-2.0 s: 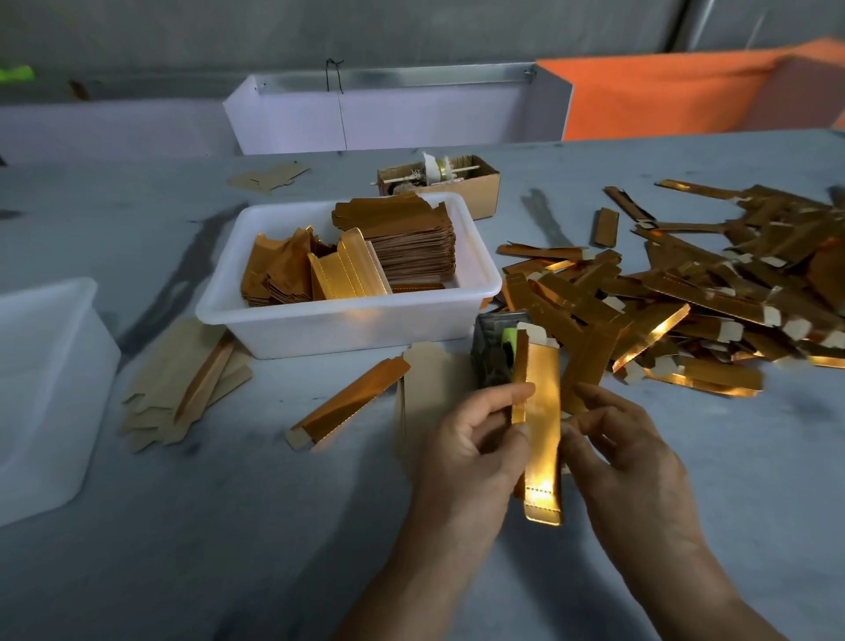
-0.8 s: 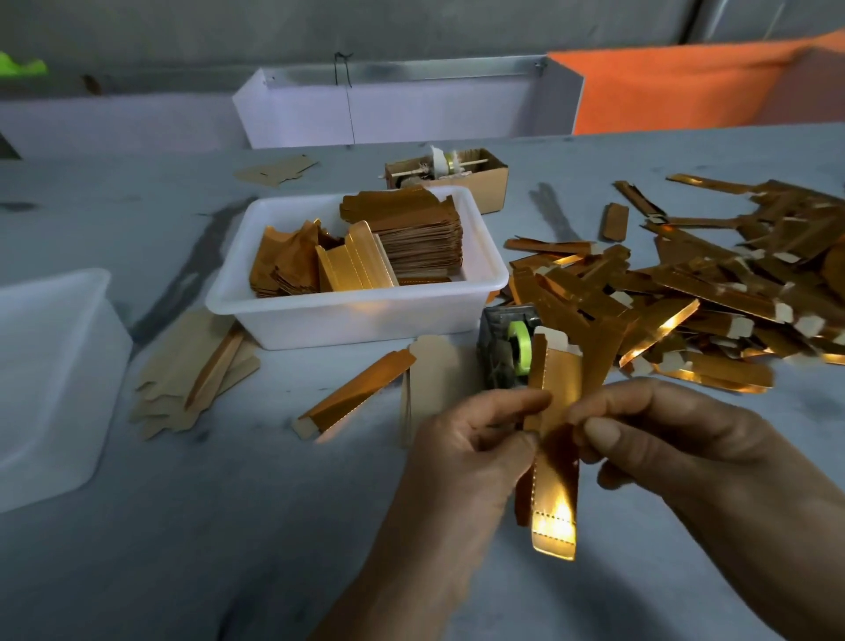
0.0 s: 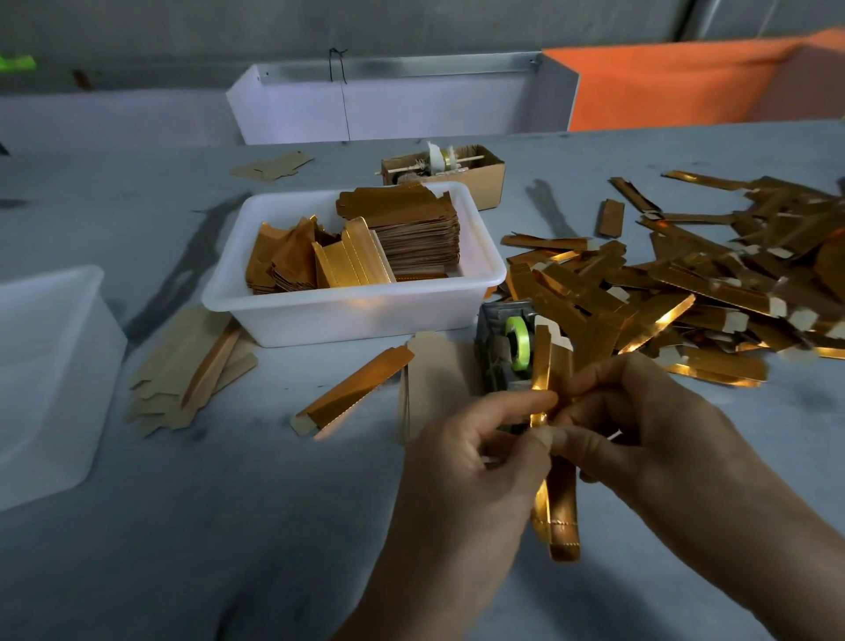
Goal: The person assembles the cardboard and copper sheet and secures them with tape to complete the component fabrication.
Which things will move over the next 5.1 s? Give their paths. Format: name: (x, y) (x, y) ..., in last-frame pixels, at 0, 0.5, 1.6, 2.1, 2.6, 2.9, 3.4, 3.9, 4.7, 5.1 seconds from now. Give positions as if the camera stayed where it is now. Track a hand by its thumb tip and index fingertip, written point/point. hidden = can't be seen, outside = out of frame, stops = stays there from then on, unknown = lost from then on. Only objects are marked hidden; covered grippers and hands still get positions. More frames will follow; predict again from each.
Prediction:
gold foil carton sleeve: (556, 440) (554, 440) (524, 441) (559, 463) (663, 326) stops
gold foil carton sleeve: (354, 389) (354, 389) (354, 389) (354, 389) (393, 396) (486, 441) (518, 453) (516, 472) (513, 412) (489, 406)
left hand: (561, 423)/(576, 388) (536, 428)/(551, 404) (503, 430)/(479, 412) (467, 427)/(468, 407) (378, 432)/(381, 441) (466, 472)/(482, 461) (520, 463)/(497, 468) (501, 461)/(489, 480) (497, 415)/(516, 430) (481, 414)/(495, 424)
right hand: (542, 432)/(565, 394) (527, 443)/(568, 410) (552, 451)/(544, 423) (551, 454)/(534, 438) (570, 426)/(553, 395) (528, 439)/(493, 409) (518, 448)/(489, 435) (502, 456)/(494, 441) (530, 386)/(521, 402) (528, 424)/(530, 446)

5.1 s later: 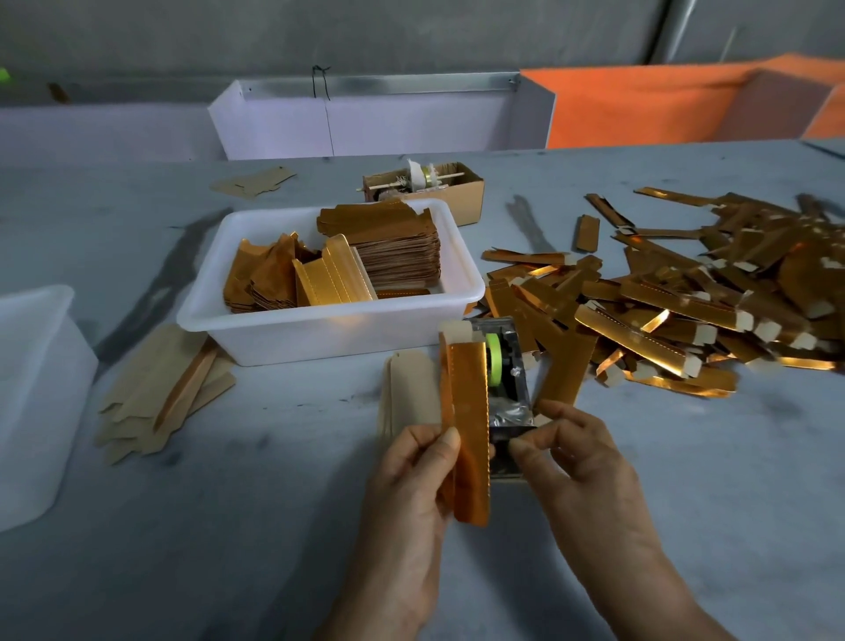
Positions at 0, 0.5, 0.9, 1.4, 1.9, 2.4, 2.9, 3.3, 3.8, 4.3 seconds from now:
gold foil carton sleeve: (466, 426) (511, 421) (521, 418) (526, 440) (531, 441) (505, 440) (509, 453) (517, 460) (500, 422) (516, 436)
left hand: (460, 433)/(473, 443) (493, 418)/(499, 431) (504, 428)/(504, 446) (505, 451)/(507, 457) (507, 445)/(505, 451) (489, 425)/(496, 435) (506, 444)/(526, 445) (517, 437)/(531, 464) (497, 426)/(505, 437) (496, 440)/(506, 444)
right hand: (507, 441)/(509, 464) (501, 450)/(505, 449) (515, 456)/(520, 469) (510, 460)/(505, 451) (524, 456)/(525, 461) (567, 477)/(542, 469) (527, 461)/(514, 378) (509, 445)/(525, 359) (507, 452)/(551, 399) (516, 455)/(490, 430)

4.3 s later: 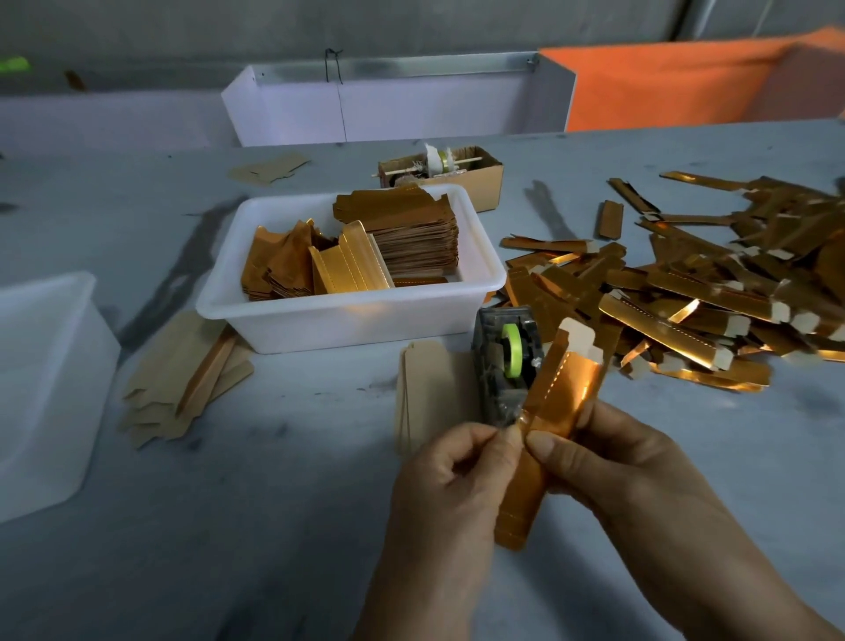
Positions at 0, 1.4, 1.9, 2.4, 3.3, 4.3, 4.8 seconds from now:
gold foil carton sleeve: (548, 430) hidden (656, 308) stops
gold foil carton sleeve: hidden hidden hidden hidden (438, 420) (410, 418) (438, 454)
bunch of brown cardboard blanks: (185, 375) (185, 375) hidden hidden (362, 429) (371, 470) (371, 470)

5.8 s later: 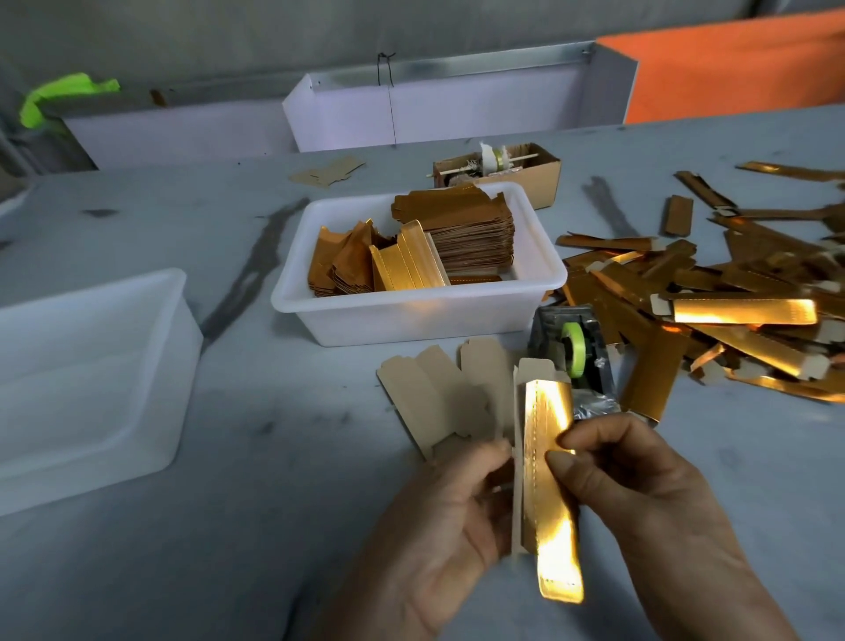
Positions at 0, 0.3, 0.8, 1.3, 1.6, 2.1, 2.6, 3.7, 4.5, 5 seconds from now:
gold foil carton sleeve: (548, 476) (555, 478) (553, 479) (553, 489) (550, 485) (541, 461) (575, 466) (609, 453) (618, 486) (627, 477)
left hand: (519, 452)/(550, 456) (536, 473)/(554, 458) (536, 467)/(539, 461) (542, 473)/(548, 466) (549, 457)/(547, 471) (532, 433)/(537, 439) (567, 442)/(568, 451) (603, 427)/(604, 428) (606, 463)/(634, 449) (599, 435)/(636, 443)
right hand: (545, 469)/(550, 450) (548, 465)/(559, 453) (546, 470)/(556, 454) (544, 467)/(563, 431) (552, 465)/(557, 440) (590, 394)/(582, 413) (603, 379)/(597, 406) (697, 468)/(654, 453) (608, 463)/(631, 345) (599, 444)/(658, 323)

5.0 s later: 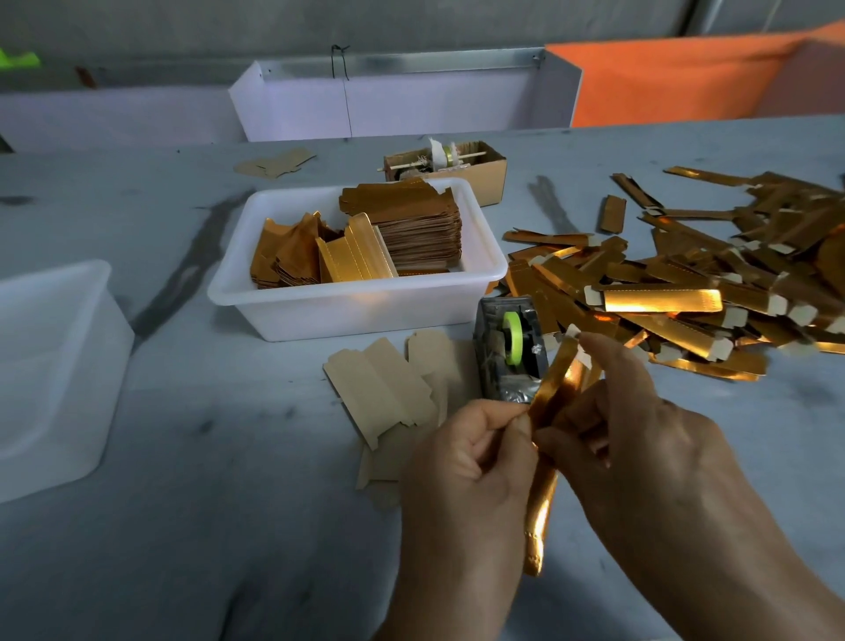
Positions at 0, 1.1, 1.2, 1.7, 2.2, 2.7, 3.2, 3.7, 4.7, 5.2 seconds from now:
gold foil carton sleeve: (548, 449) (529, 406) (532, 402) (534, 398) (524, 423) (568, 350) (607, 286) stops
gold foil carton sleeve: (379, 389) (379, 389) (379, 389) (379, 389) (379, 389) (378, 383) (355, 339) (398, 391) (453, 385) (467, 391)
bunch of brown cardboard blanks: (389, 456) (389, 456) (389, 456) (397, 440) (403, 429) (407, 421) (394, 419) (446, 419) (418, 385) (418, 385)
left hand: (525, 413)/(557, 418) (502, 377)/(511, 377) (501, 377)/(514, 375) (515, 382)/(515, 388) (476, 421)/(499, 404) (395, 411)/(353, 357) (337, 387)/(352, 359) (361, 403)/(391, 393) (412, 401)/(415, 385) (439, 391)/(449, 404)
right hand: (525, 421)/(574, 305) (521, 397)/(507, 380) (525, 394)/(510, 375) (531, 403)/(511, 374) (526, 425)/(494, 394) unknown

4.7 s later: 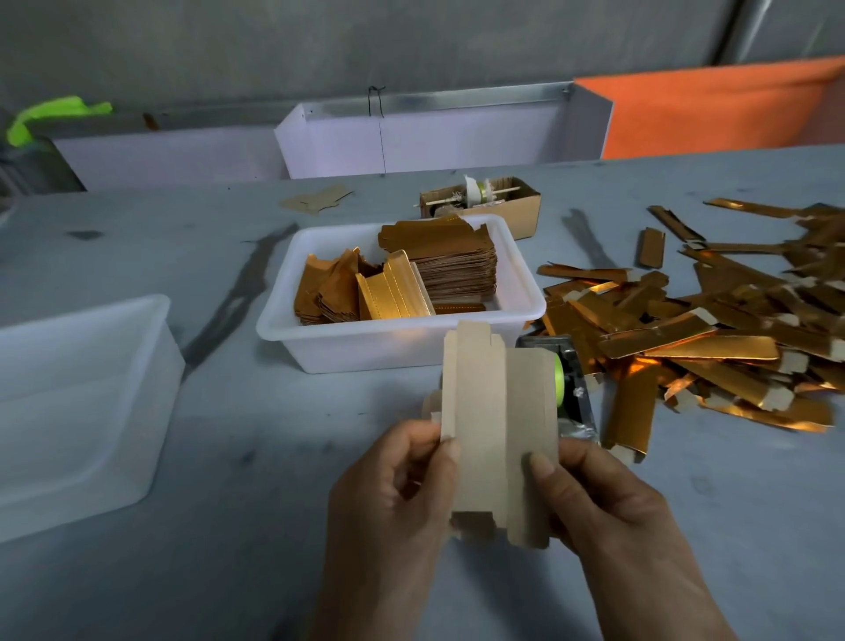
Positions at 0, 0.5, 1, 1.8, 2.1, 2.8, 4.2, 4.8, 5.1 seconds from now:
gold foil carton sleeve: (498, 434) (512, 440) (509, 439) (537, 483) (538, 488) (532, 531) (554, 475) (572, 472) (582, 481)
left hand: (457, 449)/(460, 433) (485, 441)/(493, 453) (489, 454)/(486, 419) (514, 474)/(548, 465) (523, 468)/(531, 474) (508, 487)/(508, 518) (549, 443)/(552, 465) (555, 444)/(569, 464) (559, 463)/(576, 470)
right hand: (530, 459)/(517, 461) (538, 465)/(545, 427) (564, 439)/(526, 423) (534, 480)/(522, 456) (541, 487)/(519, 460) (527, 498)/(513, 491) (569, 467)/(572, 491) (620, 474)/(613, 484) (669, 520)/(624, 489)

